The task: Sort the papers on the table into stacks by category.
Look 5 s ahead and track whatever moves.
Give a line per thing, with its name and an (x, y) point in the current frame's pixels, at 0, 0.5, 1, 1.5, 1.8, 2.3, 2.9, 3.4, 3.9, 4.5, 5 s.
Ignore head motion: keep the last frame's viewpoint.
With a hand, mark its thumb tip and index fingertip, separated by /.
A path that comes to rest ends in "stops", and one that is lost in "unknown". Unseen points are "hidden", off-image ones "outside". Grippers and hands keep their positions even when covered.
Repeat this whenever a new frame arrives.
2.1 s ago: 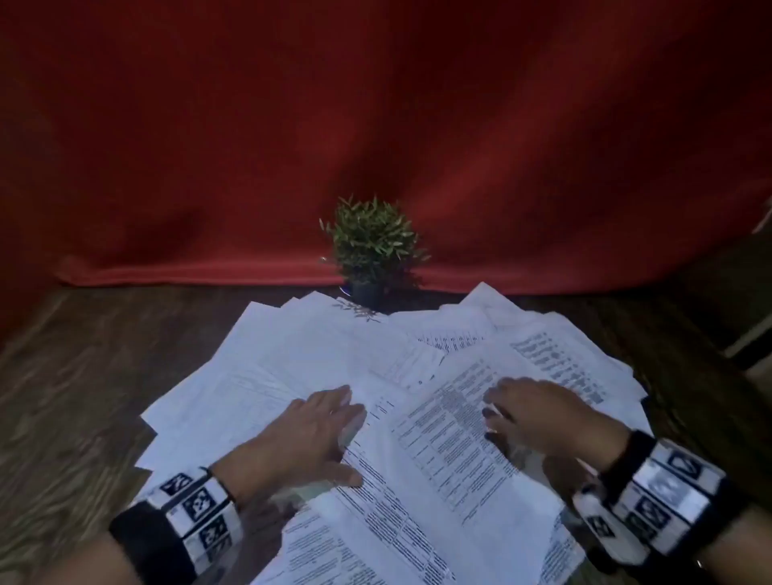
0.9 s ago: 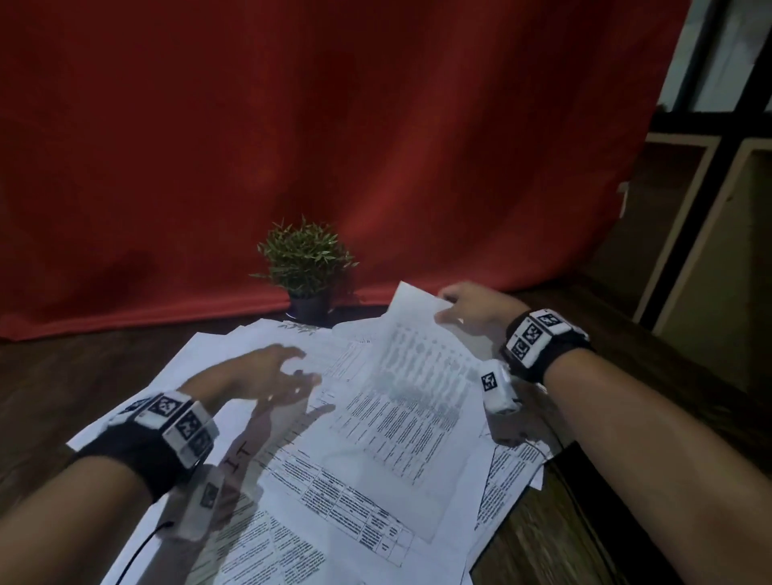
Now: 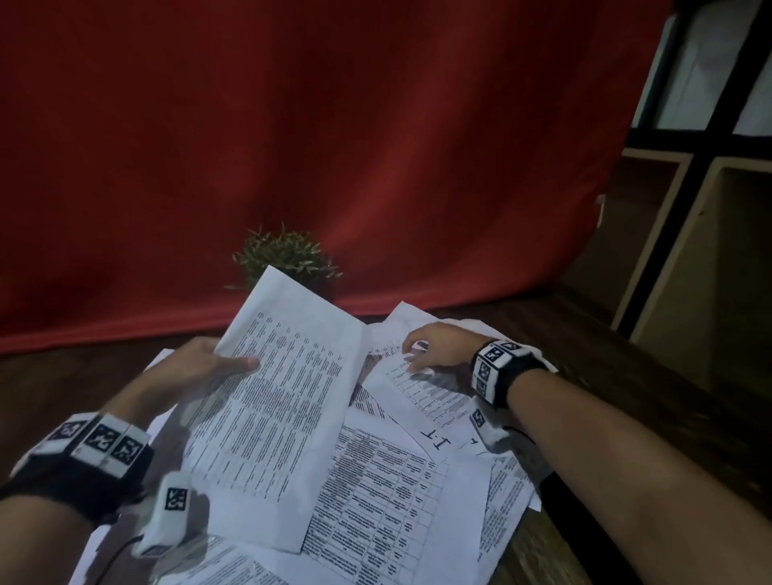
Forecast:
stack of printed sheets: (277, 408) (261, 387) (316, 319) (336, 300) (302, 305) (266, 286) (252, 295) (266, 305) (261, 302) (240, 286) (335, 309)
printed sheet marked I.T: (428, 398) (417, 388) (339, 325) (336, 307) (302, 305) (266, 286) (251, 296) (265, 305) (260, 302) (239, 286) hidden
few printed sheets marked I.T: hidden hidden hidden hidden (435, 385) (418, 388) (497, 338) (445, 428) (457, 419) (442, 319) (366, 325)
left hand: (270, 364)/(262, 368) (245, 351)/(238, 359) (283, 299)/(287, 303) (289, 285)/(281, 274) (277, 310)/(273, 302) (251, 293)/(248, 287) (232, 302)/(229, 295) (241, 304)/(238, 296) (239, 303)/(233, 293) (236, 280)/(228, 284) (261, 246)/(293, 256)
right hand: (409, 372)/(406, 355) (410, 348)/(422, 333) (388, 255)/(394, 262) (395, 250)/(404, 230) (421, 306)/(414, 316) (440, 405)/(466, 400) (523, 273)/(517, 285) (377, 373)/(366, 370) (460, 362)/(483, 357) (470, 244)/(466, 228) (417, 243)/(413, 233)

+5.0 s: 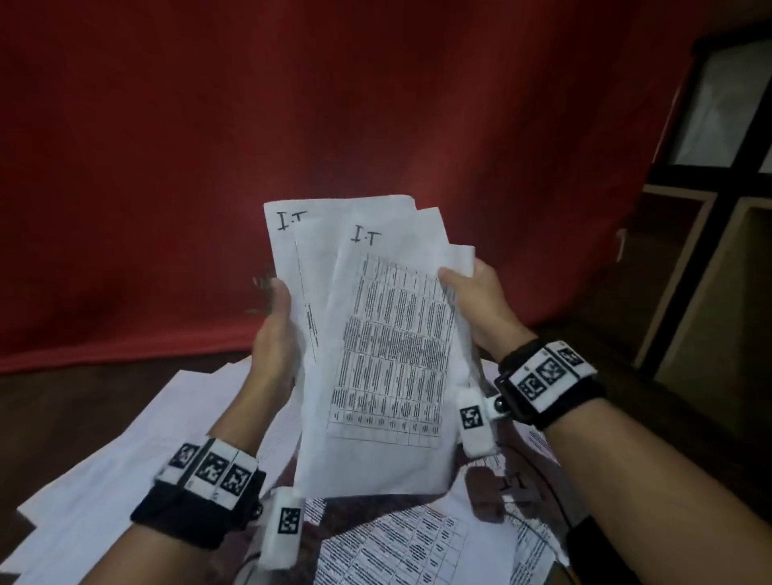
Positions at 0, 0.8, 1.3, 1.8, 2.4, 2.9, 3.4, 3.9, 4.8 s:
stack of printed sheets: (356, 338) (355, 358) (243, 323) (213, 324) (225, 325) (223, 327) (226, 326) (233, 328) (244, 334)
few printed sheets marked I.T: (386, 356) (356, 359) (243, 323) (211, 324) (223, 325) (220, 327) (222, 326) (228, 328) (243, 333)
printed sheet marked I.T: hidden (460, 429) (440, 418) (450, 324) (410, 430) (399, 432) (399, 395) (398, 383) (440, 192)
left hand: (288, 275)/(316, 284) (328, 337)/(319, 339) (204, 315)/(200, 303) (187, 317)/(187, 308) (196, 315)/(196, 308) (192, 318)/(195, 314) (193, 317)/(196, 308) (198, 318)/(203, 312) (210, 316)/(204, 308)
right hand: (439, 274)/(435, 264) (445, 291)/(421, 318) (460, 403)/(479, 400) (486, 293)/(475, 288) (415, 384)/(426, 376) (410, 392)/(421, 389) (428, 366)/(423, 366) (414, 347)/(414, 347) (503, 152)/(500, 145)

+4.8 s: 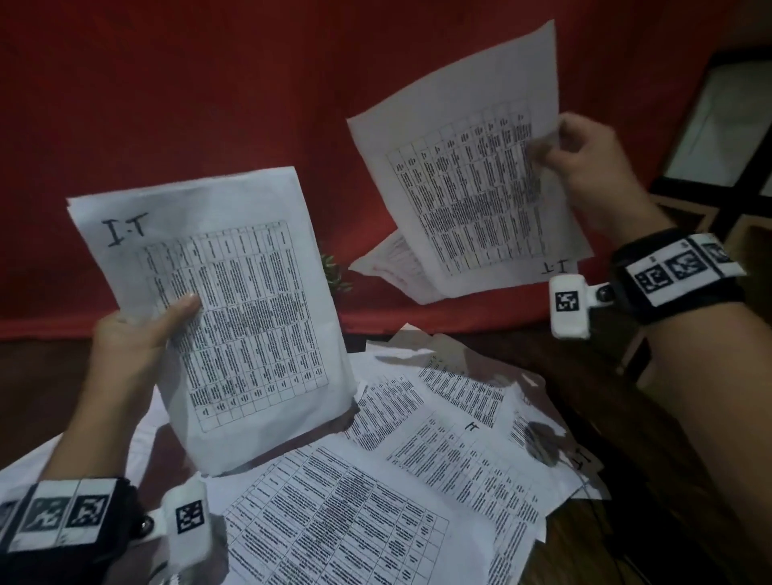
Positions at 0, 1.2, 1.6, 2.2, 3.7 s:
stack of printed sheets: (232, 320) (311, 380) (293, 346) (390, 377) (367, 337)
printed sheet marked I.T: (470, 181) (411, 326) (454, 329) (527, 321) hidden
printed sheet marked SECURITY in red: (398, 265) (311, 367) (299, 320) (390, 377) (370, 342)
left hand: (194, 298)/(187, 289) (296, 359)/(282, 356) (254, 308)/(245, 309) (360, 310)/(365, 305) (315, 288)/(302, 272)
right hand: (531, 145)/(526, 137) (469, 332)/(478, 327) (498, 286)/(488, 281) (404, 285)/(408, 293) (424, 314)/(424, 300)

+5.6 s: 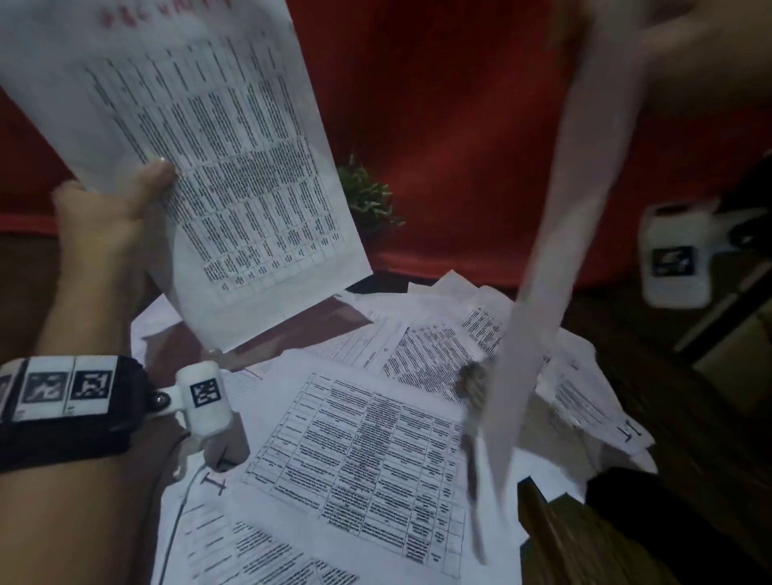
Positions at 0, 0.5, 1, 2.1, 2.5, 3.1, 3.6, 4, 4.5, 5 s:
stack of printed sheets: hidden (197, 171) (194, 173) (208, 118) (421, 250) (460, 263) (434, 283) (334, 224) (261, 189) (257, 188)
printed sheet marked SECURITY in red: hidden (197, 171) (194, 173) (208, 118) (423, 250) (460, 263) (434, 283) (334, 224) (261, 189) (257, 188)
printed table sheets marked IT: hidden (374, 497) (383, 483) (463, 352) (559, 252) hidden hidden hidden hidden hidden
printed table sheet: hidden hidden hidden hidden hidden (559, 423) (559, 423) (559, 423) (479, 381) (558, 287)

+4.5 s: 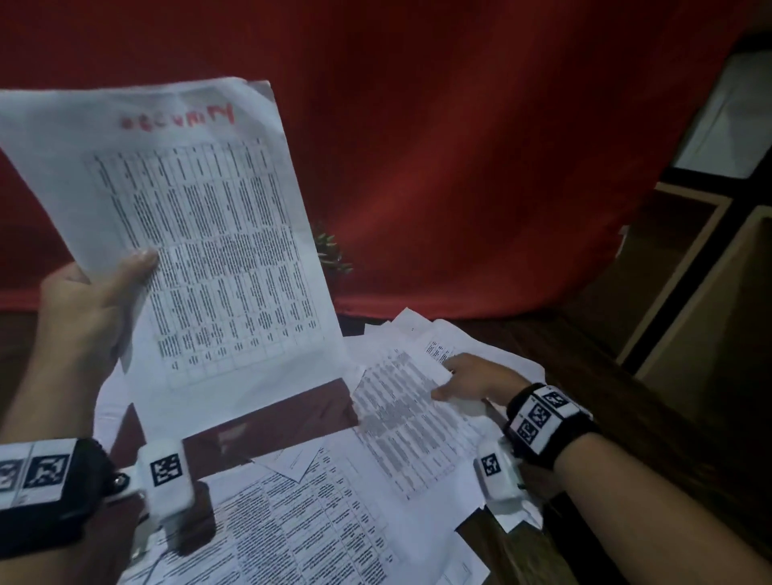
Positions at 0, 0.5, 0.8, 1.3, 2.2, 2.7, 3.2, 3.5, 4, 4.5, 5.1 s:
stack of printed sheets: (199, 253) (193, 255) (203, 259) (225, 260) (224, 254) (376, 276) (353, 272) (307, 271) (329, 300) (380, 322) (372, 329)
printed sheet marked SECURITY in red: (199, 253) (193, 255) (203, 259) (225, 260) (224, 254) (376, 276) (351, 272) (314, 272) hidden hidden hidden
printed table sheet: (410, 422) (475, 324) (455, 393) (426, 433) (440, 283) (560, 234) hidden hidden hidden hidden hidden
printed sheet marked I.T: hidden hidden hidden hidden hidden hidden (472, 272) (495, 239) (404, 314) (382, 329) (372, 329)
left hand: (144, 244)/(144, 244) (146, 246)/(152, 249) (160, 252)/(161, 248) (179, 256)/(176, 253) (166, 247)/(170, 239) (329, 257)/(327, 262) (310, 251)/(306, 249) (271, 252)/(262, 249) (341, 279)/(317, 240) (345, 294)/(320, 262) (341, 325)/(334, 316)
right hand: (428, 396)/(437, 383) (525, 320)/(519, 315) (494, 360)/(500, 361) (421, 368)/(416, 371) (476, 266)/(476, 263) (461, 272)/(461, 251) (490, 268)/(494, 281) (567, 241)/(568, 235) (458, 287)/(456, 297) (440, 288)/(454, 276) (440, 337)/(427, 315)

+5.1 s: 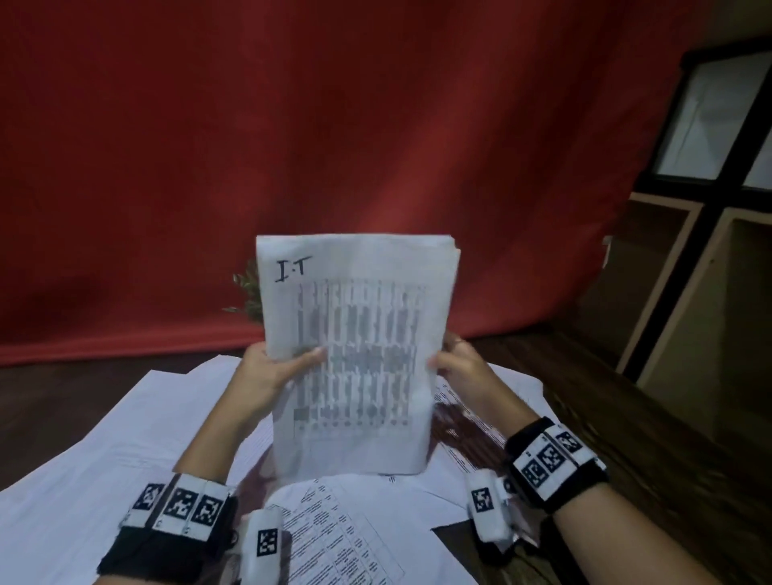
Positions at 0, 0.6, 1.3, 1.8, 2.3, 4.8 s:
stack of printed sheets: (356, 356) (211, 303) (231, 303) (205, 298) (209, 294) (285, 331)
printed sheet marked I.T: (356, 356) (211, 303) (231, 303) (205, 298) (209, 294) (285, 331)
printed sheet marked I.T: hidden (480, 436) (416, 313) (492, 449) (498, 456) (463, 329)
left hand: (323, 355)/(320, 346) (182, 305)/(185, 303) (203, 309)/(214, 300) (176, 308)/(188, 291) (166, 305)/(183, 293) (255, 321)/(258, 311)
right hand: (423, 359)/(410, 338) (495, 424)/(502, 402) (453, 291)/(444, 282) (480, 394)/(470, 393) (483, 413)/(485, 401) (505, 296)/(494, 285)

